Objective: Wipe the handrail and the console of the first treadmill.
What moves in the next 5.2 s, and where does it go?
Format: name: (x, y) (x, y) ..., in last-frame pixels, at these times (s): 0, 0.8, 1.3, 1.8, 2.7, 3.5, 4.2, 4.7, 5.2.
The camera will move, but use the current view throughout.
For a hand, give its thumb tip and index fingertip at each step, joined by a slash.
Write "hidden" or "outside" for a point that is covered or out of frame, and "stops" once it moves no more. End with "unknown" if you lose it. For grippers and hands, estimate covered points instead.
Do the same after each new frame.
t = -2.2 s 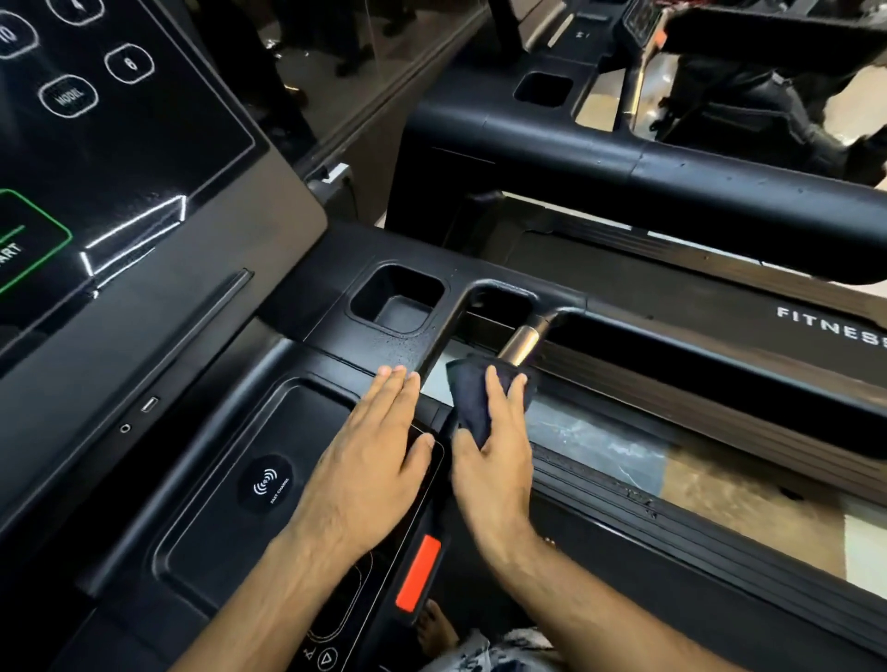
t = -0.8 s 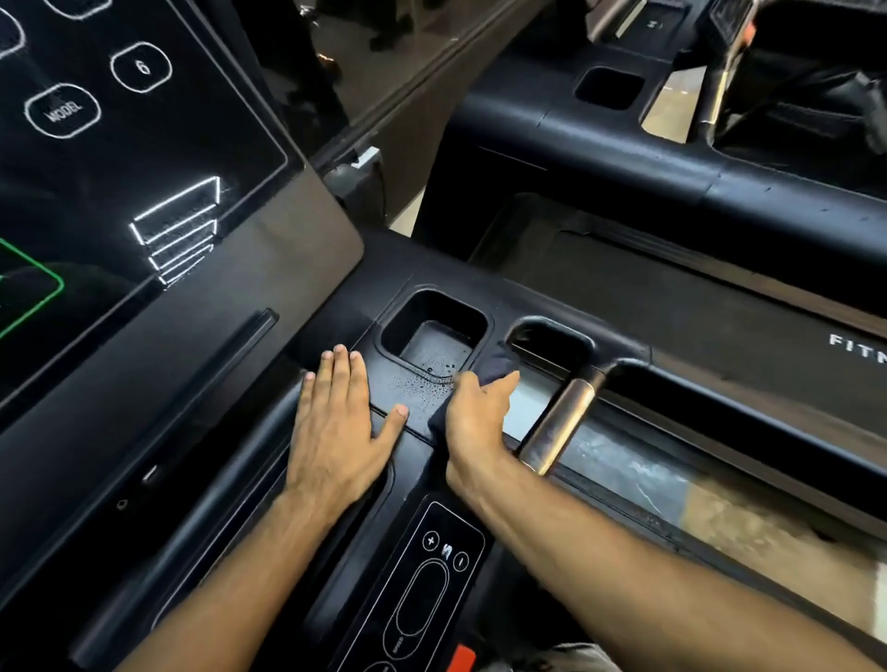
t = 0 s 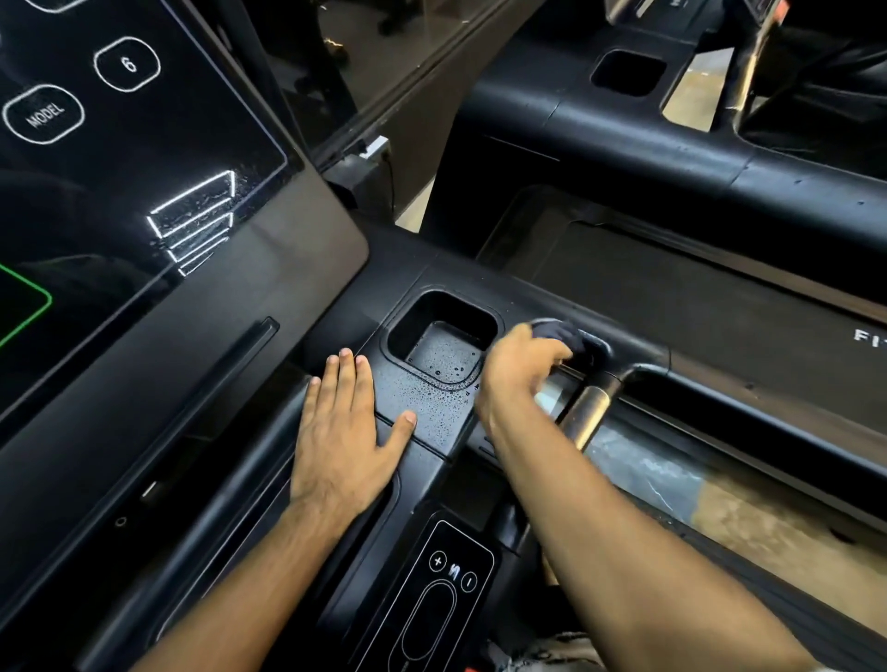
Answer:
dark navy cleaning cloth: (552, 337) (481, 402) (433, 391) (357, 376) (451, 354) (497, 292) (403, 262) (361, 297) (349, 242)
left hand: (407, 411)/(354, 355) (406, 411)/(354, 357) (368, 426)/(336, 371) (324, 443)/(310, 394) (369, 425)/(344, 379) (393, 403)/(366, 350) (403, 375)/(351, 335) (398, 376)/(340, 344) (395, 367)/(346, 335)
right hand: (532, 322)/(547, 345) (452, 401)/(481, 397) (399, 434)/(381, 370) (347, 413)/(337, 360) (438, 394)/(447, 334) (464, 305)/(494, 263) (409, 277)/(389, 243) (359, 337)/(325, 319) (348, 276)/(312, 255)

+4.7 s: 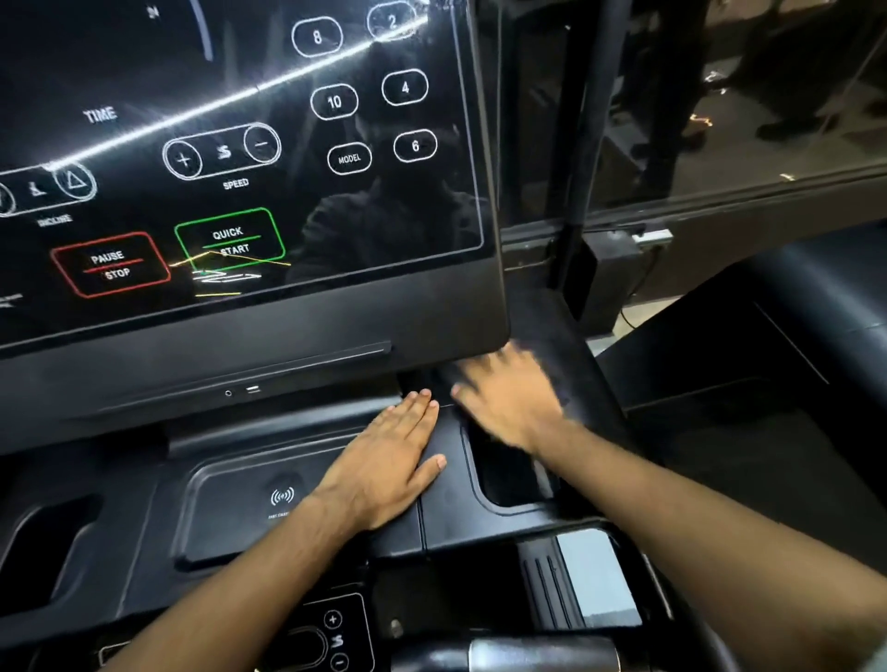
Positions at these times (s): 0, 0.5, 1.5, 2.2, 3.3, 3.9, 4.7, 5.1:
dark navy cleaning cloth: (485, 369) (516, 319) (557, 292) (572, 352) (557, 484) (487, 441) (519, 422) (527, 429)
left hand: (446, 454)/(435, 392) (452, 446)/(445, 389) (476, 431)/(474, 382) (493, 435)/(492, 389) (474, 449)/(484, 400) (433, 441)/(451, 396) (441, 447)/(457, 397) (443, 444)/(458, 396)
right hand: (455, 398)/(449, 362) (492, 344)/(482, 309) (548, 295)/(558, 275) (548, 379)/(558, 334) (578, 534)/(529, 466) (449, 475)/(457, 467) (521, 462)/(492, 466) (525, 471)/(496, 445)

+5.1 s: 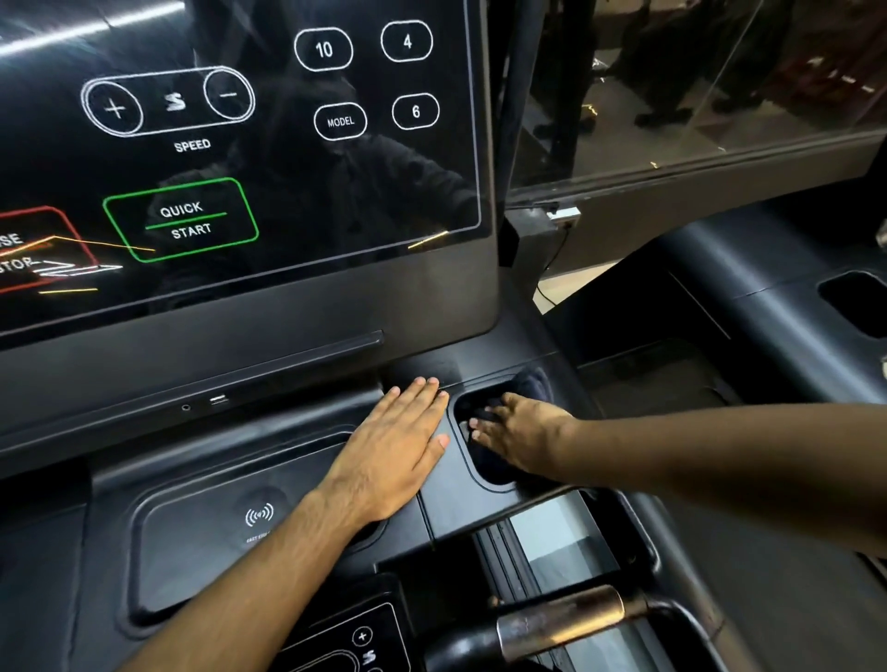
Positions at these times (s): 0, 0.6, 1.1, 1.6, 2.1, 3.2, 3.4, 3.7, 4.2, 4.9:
dark navy cleaning cloth: (504, 405) (494, 454) (473, 439) (517, 423) (527, 413) (615, 413) (589, 416) (563, 366) (622, 430) (624, 445)
left hand: (444, 432)/(444, 380) (441, 429)/(444, 381) (434, 425)/(439, 381) (442, 428)/(445, 383) (442, 432)/(446, 385) (485, 413)/(496, 375) (506, 411)/(515, 372) (531, 399)/(533, 357) (564, 417)/(564, 379) (579, 443)/(584, 405)
right hand: (508, 445)/(474, 424) (492, 436)/(489, 432) (464, 423)/(467, 412) (516, 453)/(511, 453) (530, 464)/(507, 438) (585, 453)/(599, 379) (561, 442)/(589, 392) (555, 379)/(568, 348) (593, 432)/(610, 402) (613, 451)/(628, 419)

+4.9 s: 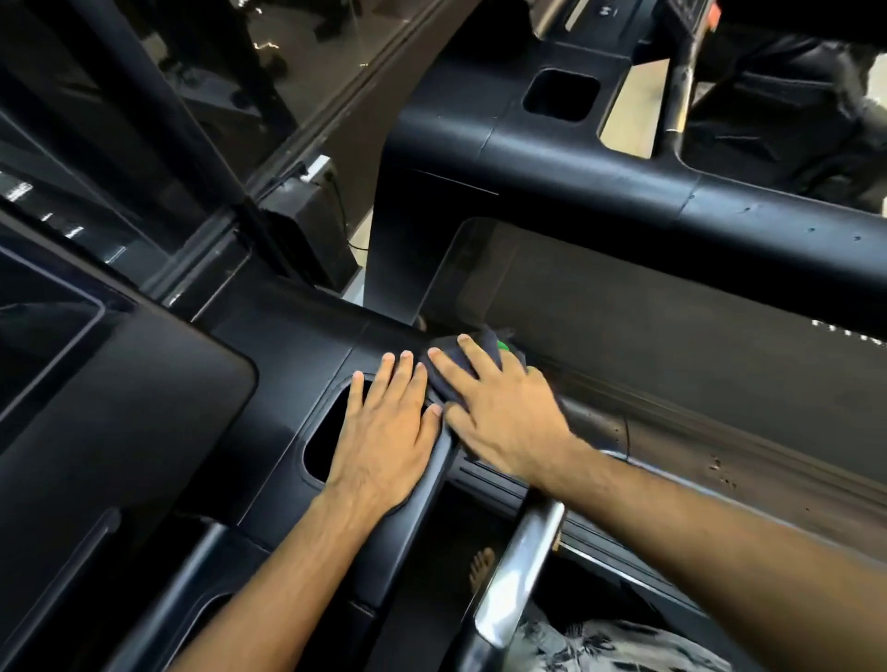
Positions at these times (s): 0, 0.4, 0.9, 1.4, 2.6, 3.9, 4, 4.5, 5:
dark navy cleaning cloth: (471, 363) (505, 364) (524, 383) (589, 389) (659, 428) (856, 478) (823, 471) outside (866, 509)
left hand: (432, 400)/(417, 357) (443, 406)/(429, 362) (483, 414)/(469, 366) (498, 426)/(486, 375) (585, 446)/(568, 396) (718, 494)/(704, 436) (738, 502)/(711, 440) (767, 513)/(743, 450) (820, 533)/(801, 471)
right hand: (465, 378)/(460, 337) (513, 367)/(509, 333) (509, 412)/(505, 359) (578, 391)/(579, 363) (681, 434)/(675, 399) (838, 476)/(818, 454) (790, 496)/(775, 455) outside outside

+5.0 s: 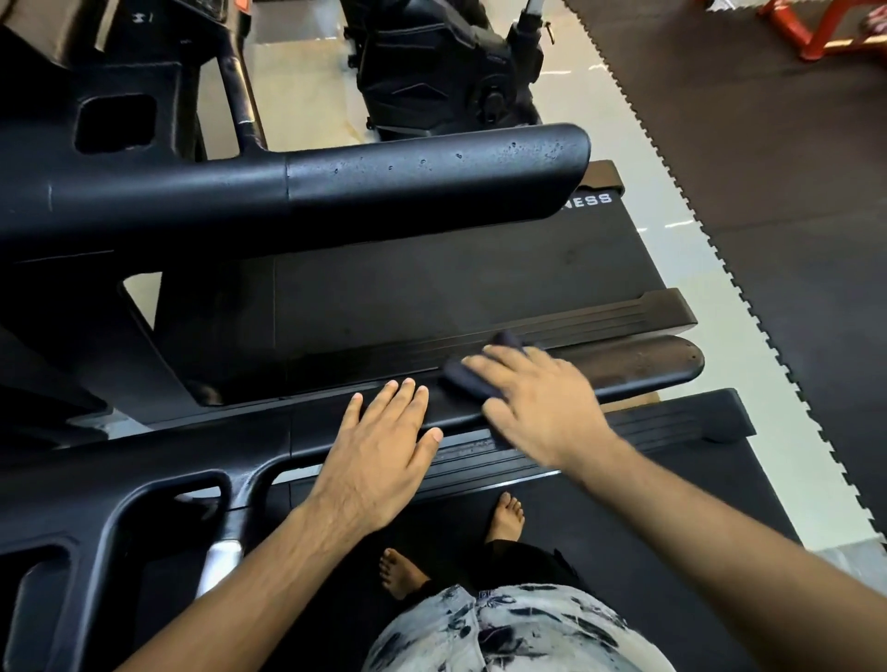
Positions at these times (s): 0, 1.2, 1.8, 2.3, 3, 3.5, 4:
dark navy cleaning cloth: (482, 374) (603, 348) (643, 427) (605, 424) (562, 420) (477, 429) (423, 444)
left hand: (436, 423)/(424, 377) (557, 397)/(543, 352) (614, 392)/(626, 359) (608, 382)/(613, 363) (525, 389)/(530, 376) (470, 399)/(473, 383) (423, 404)/(431, 388)
right hand: (511, 373)/(501, 345) (632, 345)/(614, 322) (628, 422)/(681, 407) unknown

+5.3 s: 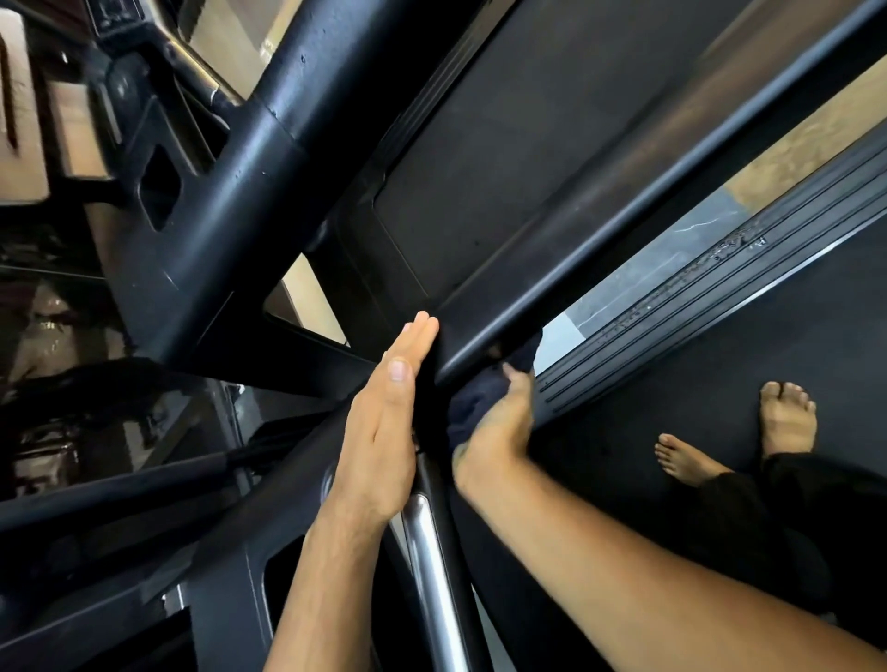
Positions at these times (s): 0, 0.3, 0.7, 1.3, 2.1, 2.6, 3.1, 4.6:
dark navy cleaning cloth: (485, 394) (481, 421) (518, 361) (578, 310) hidden hidden (775, 154) outside
left hand: (401, 358)/(431, 324) (418, 349)/(434, 312) (455, 338)/(460, 292) (521, 283)/(520, 236) (622, 205)/(607, 155) unknown
right hand: (498, 368)/(484, 369) (490, 370)/(461, 362) (553, 323)/(511, 316) (592, 290)/(607, 273) unknown

